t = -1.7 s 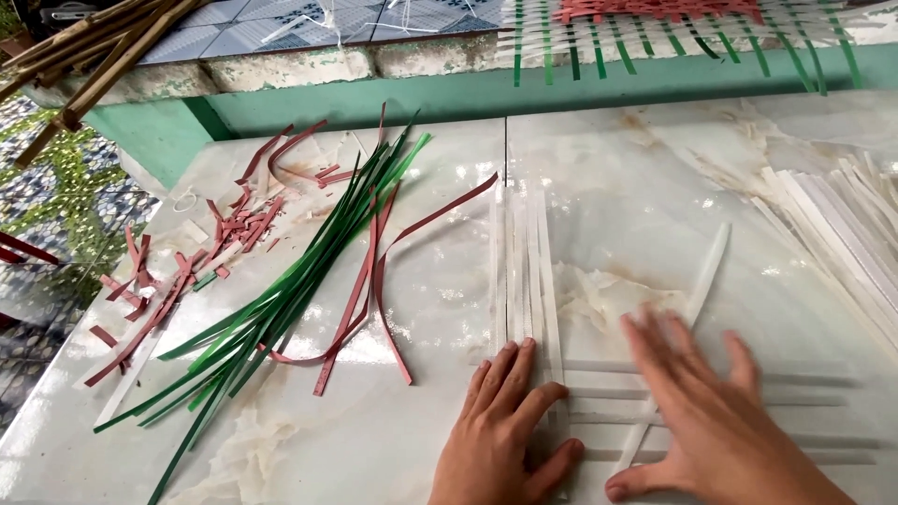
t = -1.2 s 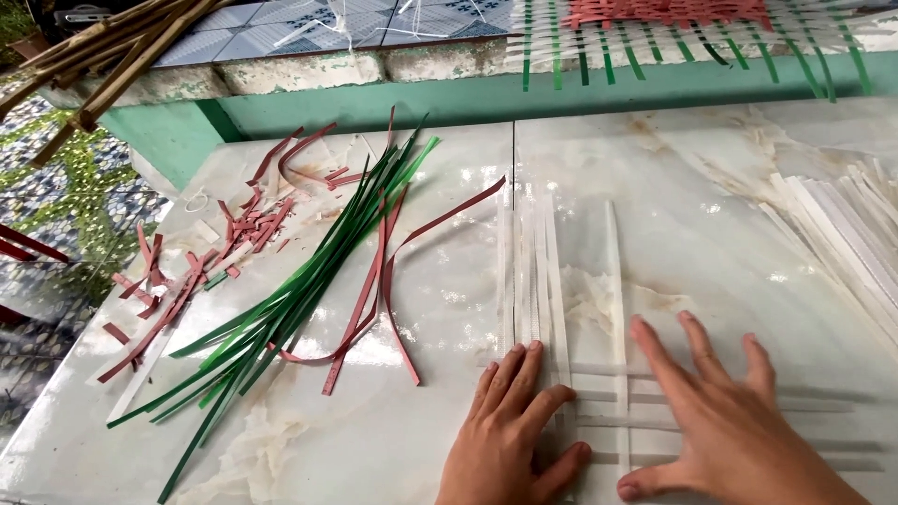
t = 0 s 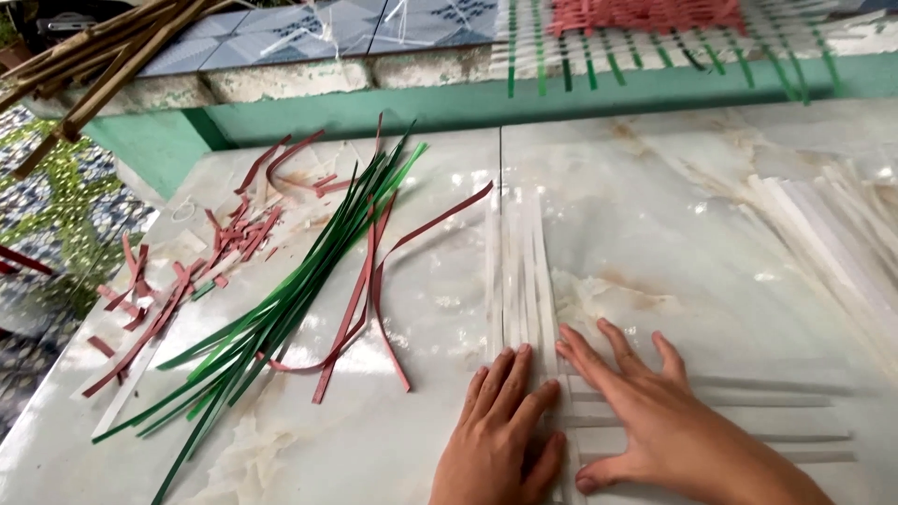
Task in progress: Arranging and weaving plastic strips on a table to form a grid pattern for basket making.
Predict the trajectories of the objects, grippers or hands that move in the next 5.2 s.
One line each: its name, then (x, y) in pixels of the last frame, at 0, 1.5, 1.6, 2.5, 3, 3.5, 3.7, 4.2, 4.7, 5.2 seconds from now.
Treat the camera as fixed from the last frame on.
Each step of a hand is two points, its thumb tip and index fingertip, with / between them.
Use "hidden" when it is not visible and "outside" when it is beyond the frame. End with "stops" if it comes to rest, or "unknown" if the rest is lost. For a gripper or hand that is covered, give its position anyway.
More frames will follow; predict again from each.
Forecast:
translucent white plastic strip: hidden (883, 342) (889, 344) (813, 261) (690, 224) (716, 207) (685, 213) (691, 192) (697, 191) (718, 260)
left hand: (560, 438)/(556, 388) (569, 427)/(559, 389) (562, 427)/(560, 389) (580, 446)/(565, 381) (583, 448)/(571, 384) (596, 461)/(568, 378) (593, 458)/(565, 361) (592, 456)/(576, 389) (586, 459)/(572, 391) (586, 462)/(571, 395)
right hand: (573, 491)/(561, 337) outside outside (700, 340)/(691, 345) (628, 323)/(629, 327) (635, 321)/(633, 311) (635, 326)/(629, 316) (622, 335)/(620, 334) (635, 336)/(625, 329) (670, 337)/(662, 334)

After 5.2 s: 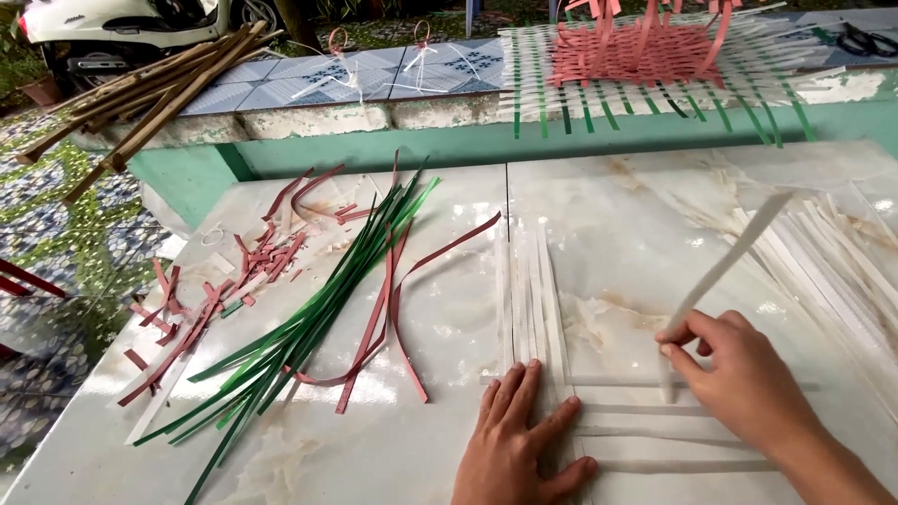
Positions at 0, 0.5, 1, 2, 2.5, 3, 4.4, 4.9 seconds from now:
translucent white plastic strip: (706, 283) (672, 278) (654, 293) (643, 352) (574, 363) (571, 364) (571, 343) (571, 343)
left hand: (594, 464)/(578, 404) (595, 464)/(579, 405) (586, 454)/(578, 406) (582, 449)/(578, 403) (583, 450)/(579, 402) (586, 455)/(580, 401) (590, 445)/(579, 405) (571, 429)/(584, 401)
right hand: (667, 352)/(660, 350) (682, 358)/(672, 332) (660, 366)/(663, 372) (661, 479)/(645, 366) (592, 501)/(575, 378) (589, 499)/(574, 380) outside outside

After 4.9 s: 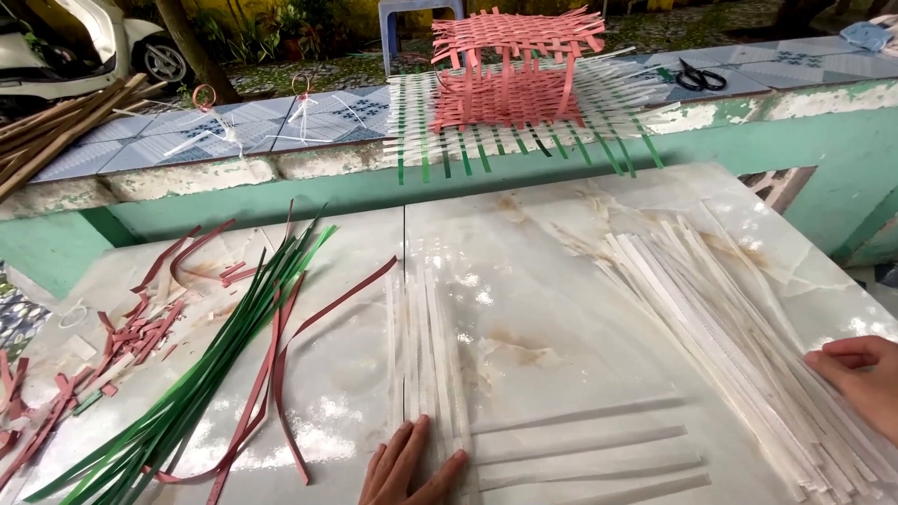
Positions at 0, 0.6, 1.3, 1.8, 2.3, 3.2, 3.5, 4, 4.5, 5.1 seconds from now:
translucent white plastic strip: (790, 320) (693, 297) (530, 258) (516, 280) (497, 330) (510, 319) (498, 344) (505, 367) (494, 377) (482, 398)
left hand: (451, 487)/(466, 452) (469, 499)/(460, 454) outside/(458, 450) (453, 489)/(453, 446) (467, 504)/(450, 449) outside/(450, 450) outside/(450, 452) outside/(451, 453) outside/(452, 458) outside/(453, 461)

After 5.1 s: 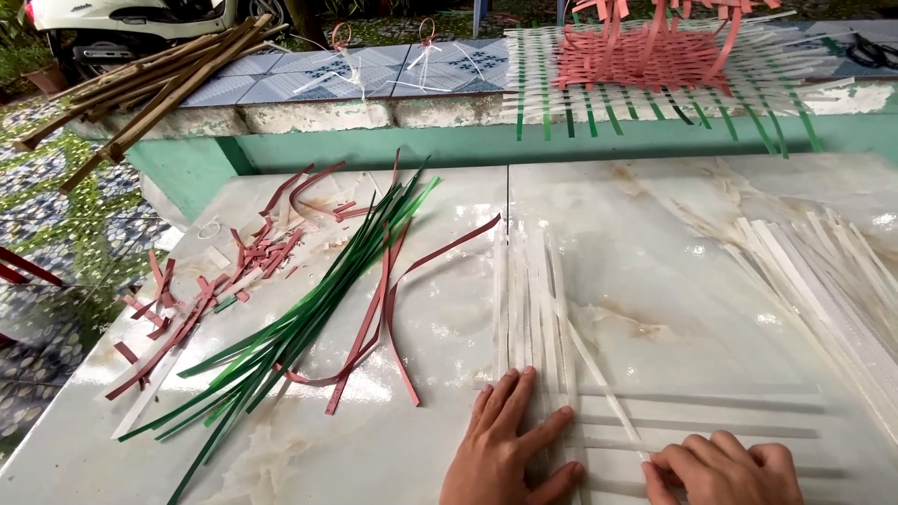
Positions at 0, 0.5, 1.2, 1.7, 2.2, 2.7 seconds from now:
translucent white plastic strip: (589, 362) (589, 369) (627, 365) (592, 362) (607, 365) (585, 364)
right hand: (655, 461)/(661, 474) (659, 461)/(675, 483) outside (616, 491)/(611, 478) (591, 504)/(620, 379) outside/(592, 368)

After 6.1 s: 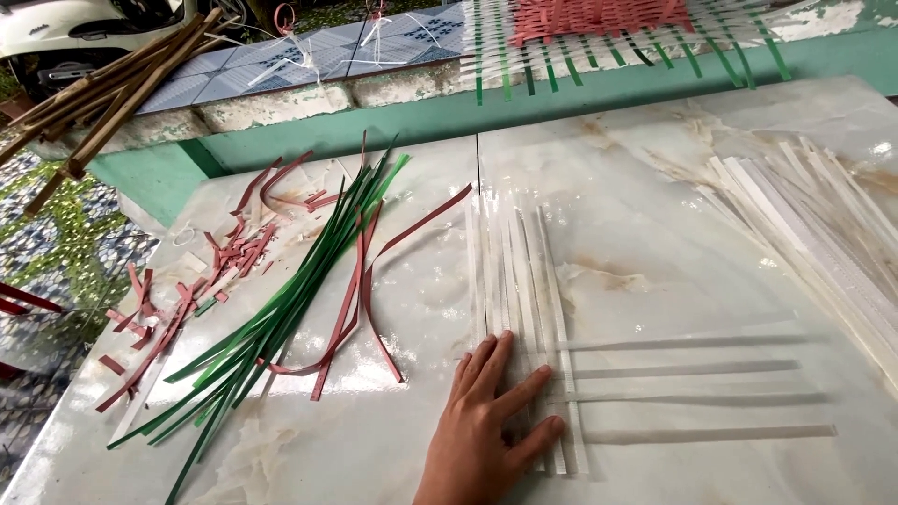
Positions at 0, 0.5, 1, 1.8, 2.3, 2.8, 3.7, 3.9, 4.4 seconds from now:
translucent white plastic strip: (560, 334) (560, 334) (560, 334) (560, 339) (556, 335) (565, 359) (554, 338) stops

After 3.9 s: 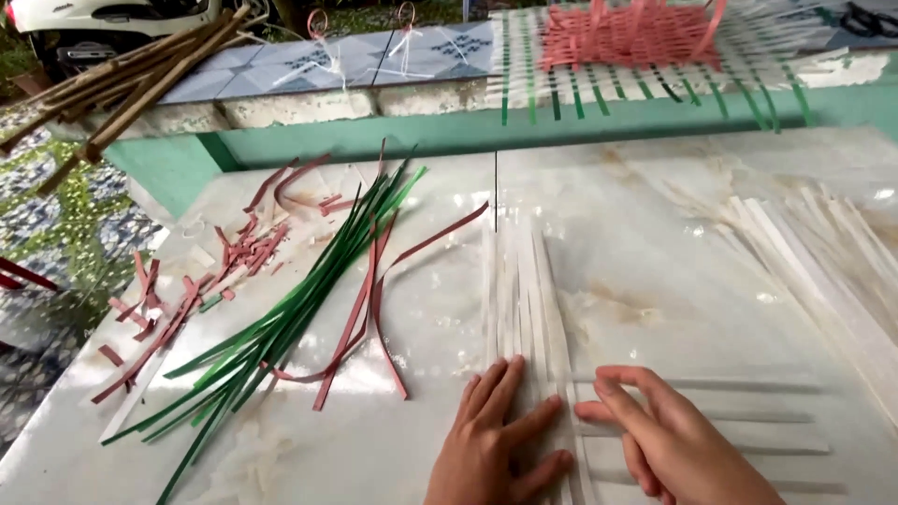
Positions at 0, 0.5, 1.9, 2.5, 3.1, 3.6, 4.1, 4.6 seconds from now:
translucent white plastic strip: hidden hidden hidden hidden (859, 331) outside hidden hidden
left hand: (569, 454)/(560, 398) (567, 455)/(559, 399) (550, 436)/(548, 389) (547, 422)/(546, 387) (550, 424)/(546, 389) (567, 453)/(553, 394) stops
right hand: (601, 376)/(589, 392) (618, 355)/(593, 394) (576, 449)/(574, 388) (875, 392)/(867, 384) (890, 348)/(896, 372) outside unknown

